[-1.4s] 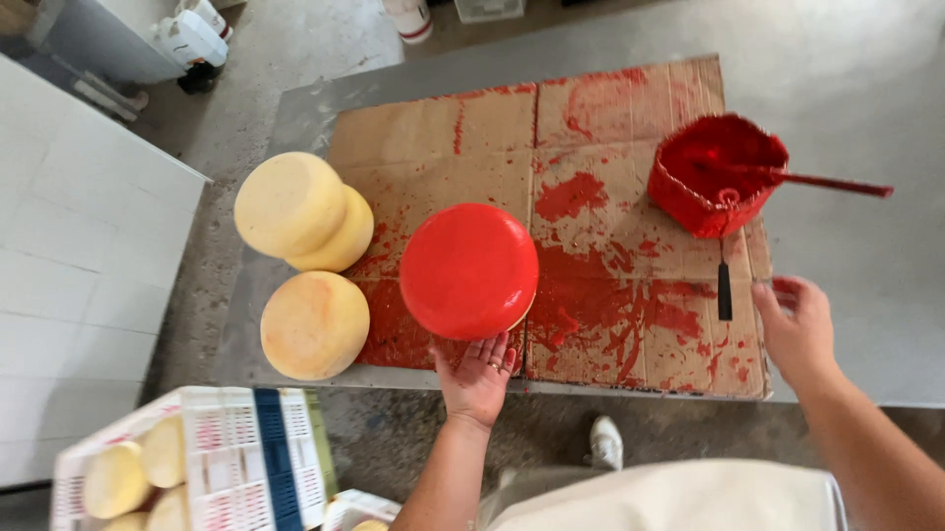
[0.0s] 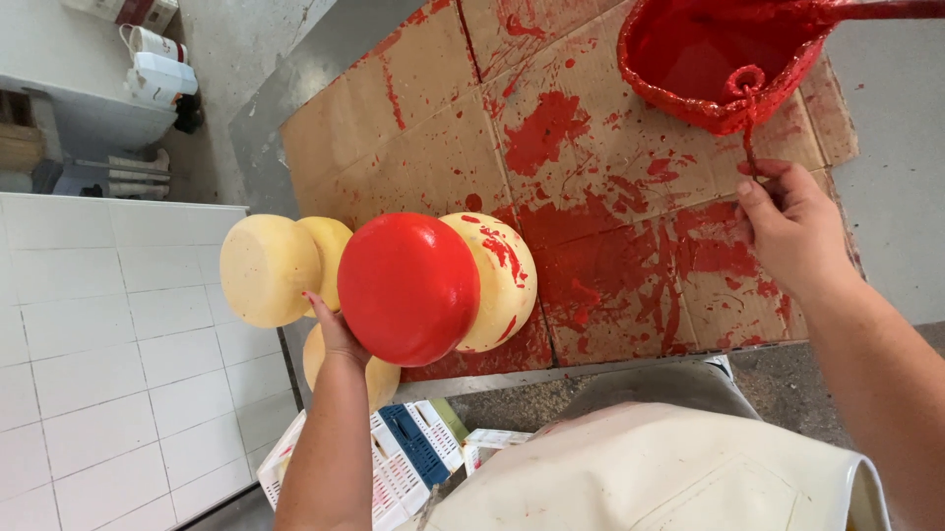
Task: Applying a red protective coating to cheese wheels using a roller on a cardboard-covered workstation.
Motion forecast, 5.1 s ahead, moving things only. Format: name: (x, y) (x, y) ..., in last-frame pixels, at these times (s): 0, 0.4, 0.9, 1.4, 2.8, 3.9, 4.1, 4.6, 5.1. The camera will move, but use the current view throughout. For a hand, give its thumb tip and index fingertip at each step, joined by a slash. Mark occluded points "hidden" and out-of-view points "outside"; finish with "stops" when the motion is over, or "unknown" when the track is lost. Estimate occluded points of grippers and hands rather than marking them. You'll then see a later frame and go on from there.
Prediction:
red-coated cheese wheel: (409, 289) (408, 288) (412, 291) (411, 305) outside outside outside outside outside
small paint roller with black handle: (750, 148) (751, 147) (748, 151) (718, 183) hidden hidden hidden hidden hidden
left hand: (304, 291)/(360, 278) (310, 287)/(363, 279) (314, 305)/(362, 284) (321, 324)/(391, 308) outside outside outside outside outside
right hand: (748, 186)/(751, 177) (748, 179)/(754, 176) (748, 182)/(765, 170) (578, 254)/(552, 256) (412, 416)/(444, 427) outside outside outside outside

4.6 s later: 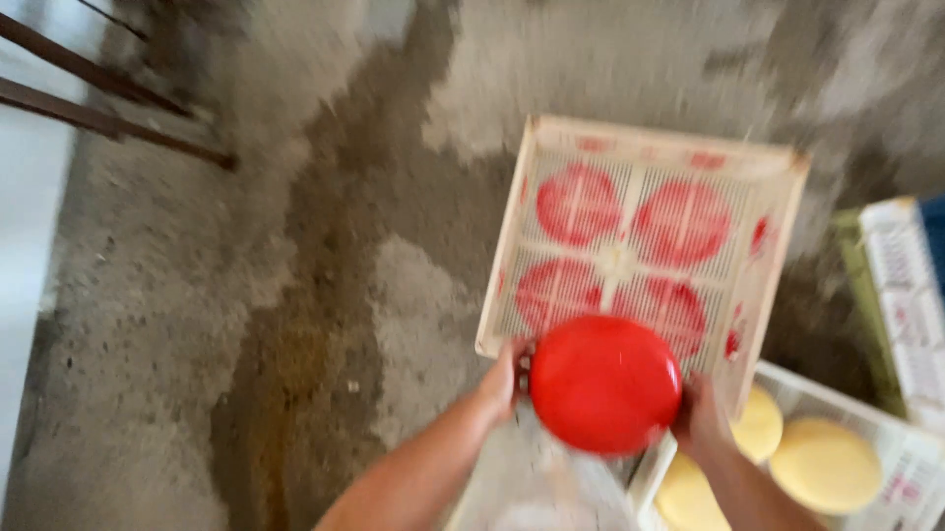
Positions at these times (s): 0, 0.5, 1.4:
red-coated cheese wheel: (605, 383) (567, 301) (577, 307)
left hand: (520, 337)/(545, 344) (513, 284)/(523, 288) (574, 376)/(561, 361)
right hand: (686, 369)/(657, 370) (626, 291)/(604, 297) outside

